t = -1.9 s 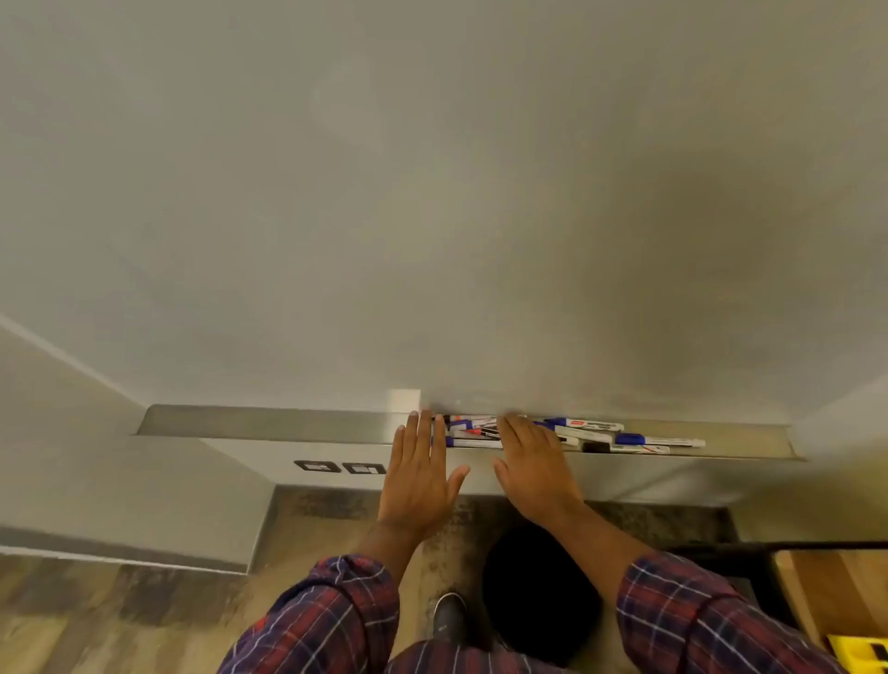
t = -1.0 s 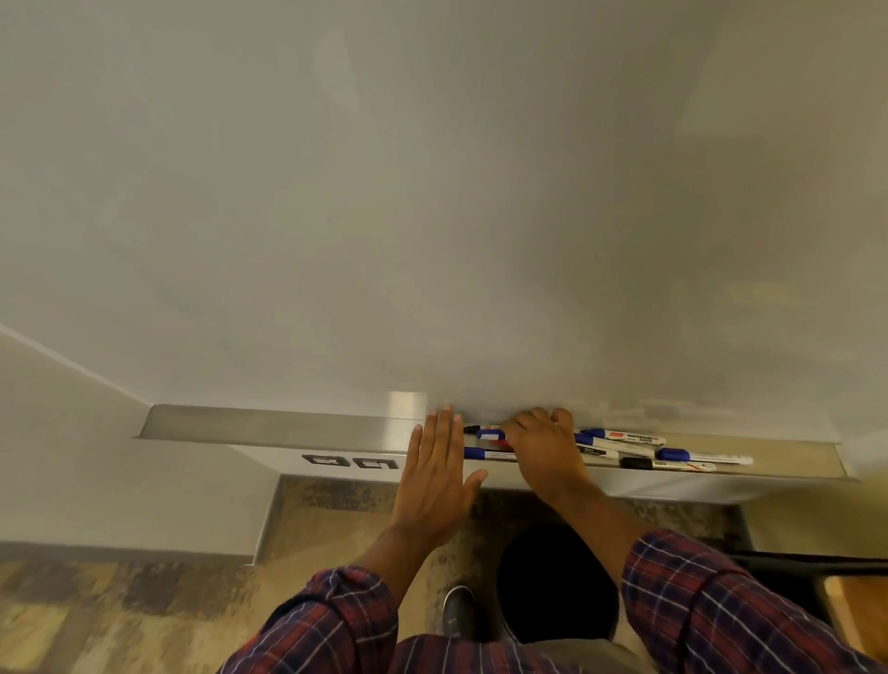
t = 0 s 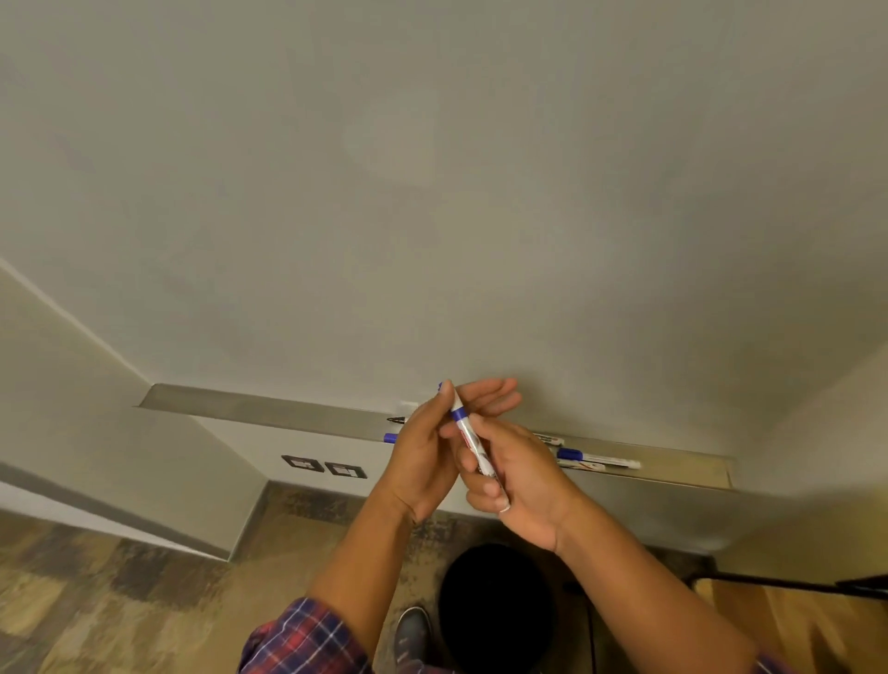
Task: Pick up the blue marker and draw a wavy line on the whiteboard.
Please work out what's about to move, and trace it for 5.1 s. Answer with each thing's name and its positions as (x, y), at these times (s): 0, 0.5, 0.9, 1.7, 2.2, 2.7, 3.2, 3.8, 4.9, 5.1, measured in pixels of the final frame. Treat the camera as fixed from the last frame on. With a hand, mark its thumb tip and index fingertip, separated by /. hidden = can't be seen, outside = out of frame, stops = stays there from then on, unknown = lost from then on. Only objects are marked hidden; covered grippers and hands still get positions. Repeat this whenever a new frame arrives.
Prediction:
blue whiteboard marker with red logo: (475, 445) (495, 431) (481, 430) outside hidden hidden outside outside hidden hidden
blue and white marker cap: (452, 399) (477, 381) (432, 339) outside outside outside outside outside outside outside
left hand: (452, 383)/(499, 395) (476, 361)/(504, 397) (423, 321)/(473, 326) outside unknown
right hand: (471, 418)/(445, 438) (497, 409)/(475, 401) (473, 406)/(444, 413) outside unknown

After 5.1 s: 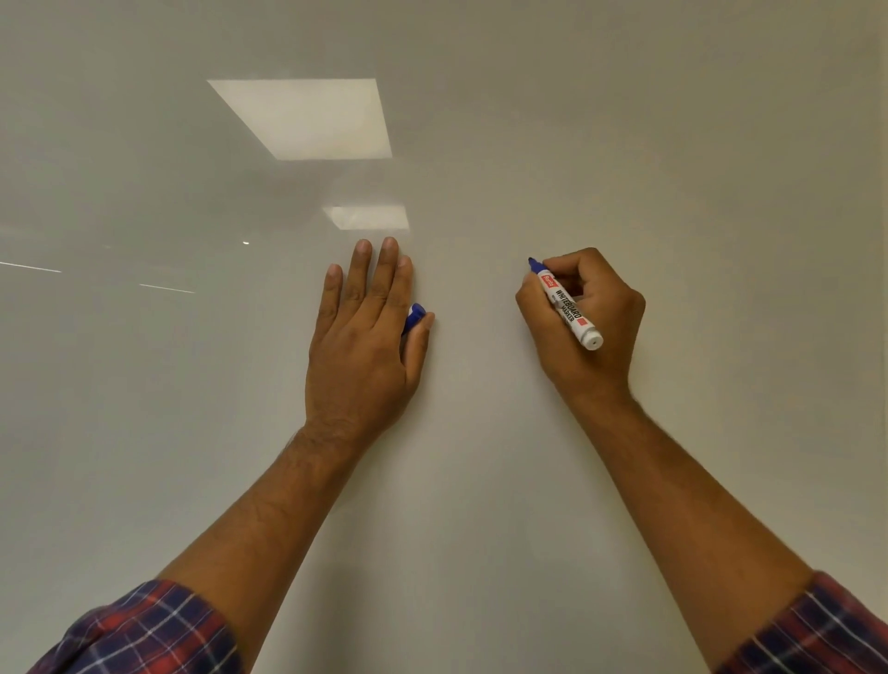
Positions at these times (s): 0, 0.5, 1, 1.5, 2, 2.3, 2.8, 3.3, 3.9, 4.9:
blue whiteboard marker with red logo: (565, 304) (546, 429) (562, 596) (572, 628) outside outside outside outside outside outside
blue and white marker cap: (413, 315) (413, 319) (409, 329) (393, 437) outside outside outside outside outside outside
left hand: (419, 312)/(390, 251) (417, 314)/(390, 253) (418, 322)/(392, 266) (401, 442)/(379, 388) outside/(404, 655) outside outside outside outside outside
right hand: (536, 275)/(545, 279) (524, 400)/(529, 401) (531, 550)/(537, 553) (525, 605)/(524, 623) outside outside outside outside outside outside

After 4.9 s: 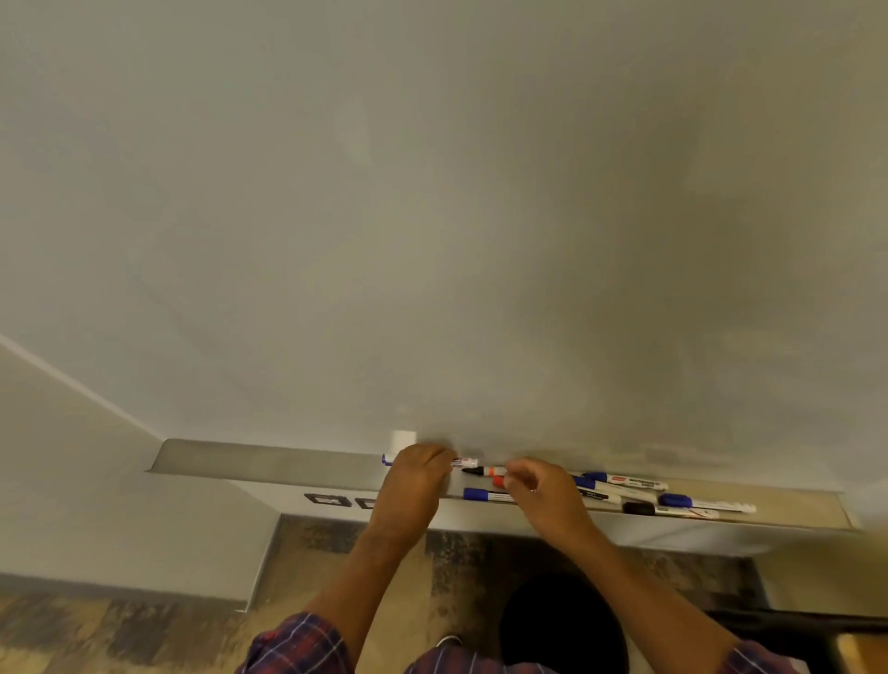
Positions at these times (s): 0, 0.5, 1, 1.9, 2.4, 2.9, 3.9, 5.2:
blue whiteboard marker with red logo: (436, 461) (409, 485) (406, 489) (394, 484) (394, 484) (394, 484) (394, 484) hidden
blue and white marker cap: (390, 459) (371, 478) (369, 484) (376, 487) (376, 487) (376, 487) (376, 487) hidden
blue marker with white and black barrel: (501, 496) (501, 496) (495, 495) (508, 475) (637, 488) (821, 541) (792, 530) outside
solid blue marker cap: (476, 493) (476, 493) (474, 494) (494, 458) (617, 436) (788, 488) (750, 446) outside
left hand: (442, 486)/(450, 461) (416, 514)/(424, 491) (414, 514)/(425, 488) (453, 465)/(450, 445) (592, 429)/(628, 431) (786, 471)/(827, 455) (765, 433)/(813, 487) outside
right hand: (505, 479)/(500, 469) (498, 509)/(490, 481) (501, 519)/(489, 483) (501, 472)/(498, 465) (641, 469)/(610, 462) (817, 511)/(796, 553) (799, 493)/(749, 508) outside

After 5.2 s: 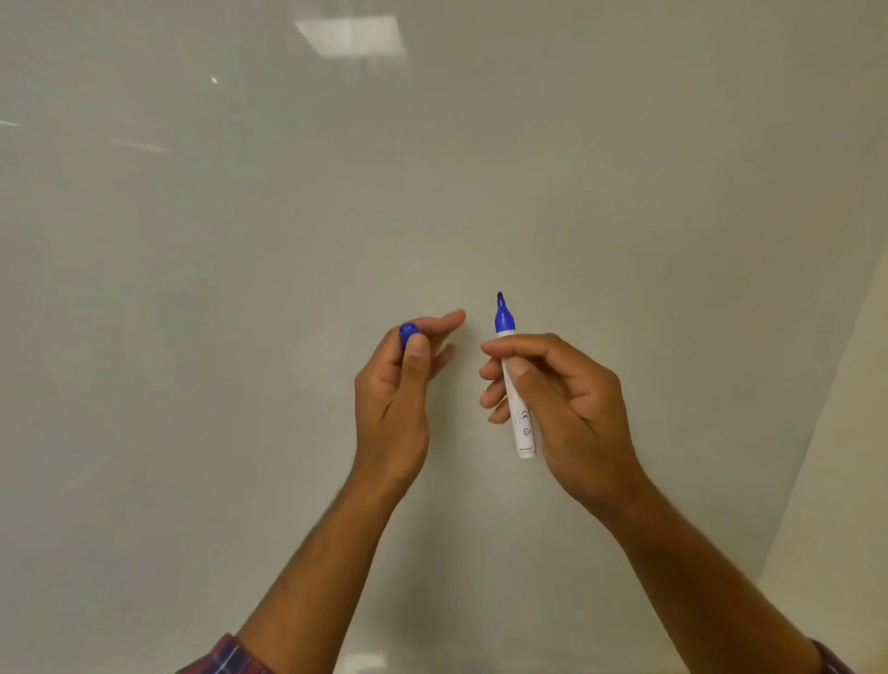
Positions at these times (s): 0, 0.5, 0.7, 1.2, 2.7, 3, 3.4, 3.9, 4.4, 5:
blue marker with white and black barrel: (515, 382) (550, 174) (556, 117) (547, 75) (523, 400) (580, 212) (566, 56) (572, 112) (561, 310) (546, 396)
solid blue marker cap: (409, 335) (424, 99) (430, 56) (430, 48) (427, 49) (427, 46) (426, 47) (426, 50) (425, 88) (417, 237)
left hand: (416, 326)/(445, 315) (433, 105)/(405, 49) (435, 58)/outside (432, 56)/outside (418, 44)/outside (418, 46)/outside (418, 48)/outside (418, 50)/outside (416, 93)/(397, 42) (413, 245)/(406, 206)
right hand: (521, 356)/(489, 347) (511, 137)/(514, 149) (524, 80)/(538, 66) (513, 36)/(530, 30) (496, 379)/(500, 376) (544, 179)/(557, 167) (540, 35)/(552, 37) (546, 104)/(550, 102) (540, 298)/(542, 294) (525, 381)/(528, 383)

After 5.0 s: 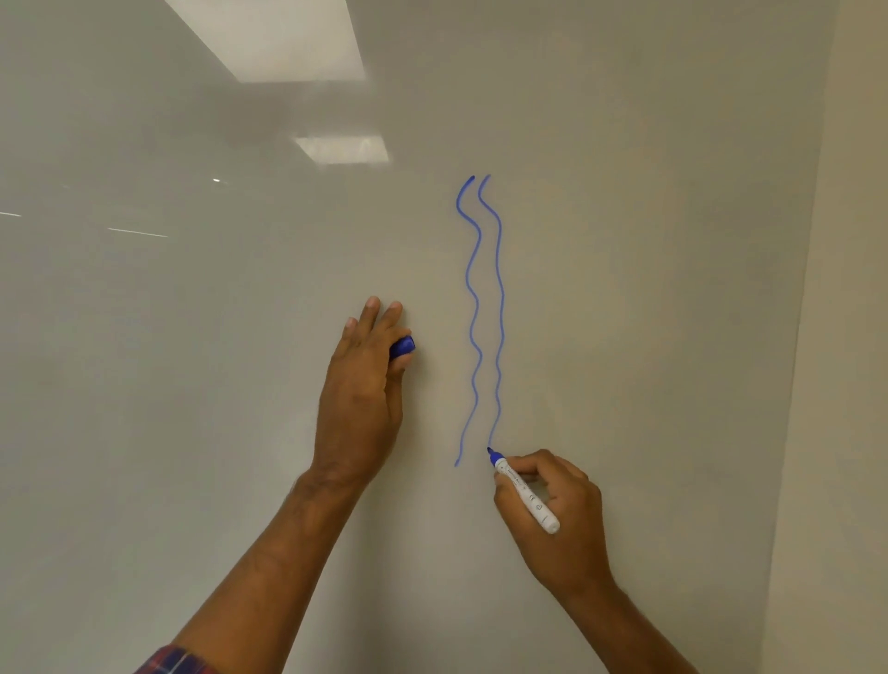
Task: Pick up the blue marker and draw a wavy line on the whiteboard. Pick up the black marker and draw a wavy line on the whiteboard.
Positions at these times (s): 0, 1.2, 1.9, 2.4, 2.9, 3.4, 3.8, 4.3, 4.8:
blue marker with white and black barrel: (523, 491) (487, 663) outside outside outside outside outside outside outside
solid blue marker cap: (402, 346) (417, 598) (421, 649) (444, 655) outside outside outside outside outside
left hand: (398, 354)/(393, 319) (414, 594)/(434, 572) (417, 639)/(442, 615) (443, 649)/(461, 628) outside/(443, 673) outside outside outside outside
right hand: (503, 476)/(506, 478) (468, 651)/(458, 620) outside outside outside outside outside outside outside

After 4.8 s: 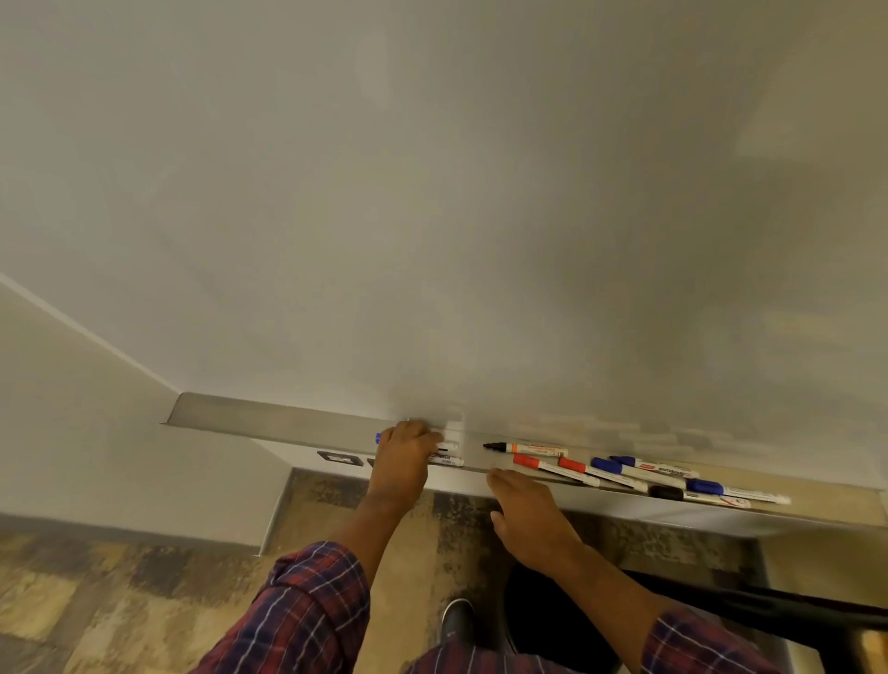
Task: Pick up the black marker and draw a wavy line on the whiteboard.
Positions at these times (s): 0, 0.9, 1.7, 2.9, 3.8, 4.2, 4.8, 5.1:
blue whiteboard marker with red logo: (434, 459) (434, 459) (470, 443) outside outside hidden hidden hidden
blue and white marker cap: (395, 456) (395, 456) (435, 432) outside outside hidden hidden hidden
blue marker with white and black barrel: (419, 443) hidden (439, 460) (439, 460) (439, 460) hidden hidden hidden
solid blue marker cap: (380, 438) hidden (401, 453) (401, 453) (401, 453) hidden hidden hidden
left hand: (420, 463)/(436, 446) (413, 474)/(403, 429) (432, 439)/(430, 414) outside outside unknown
right hand: (490, 503)/(488, 463) (447, 474)/(446, 452) (504, 454)/(498, 440) outside outside unknown

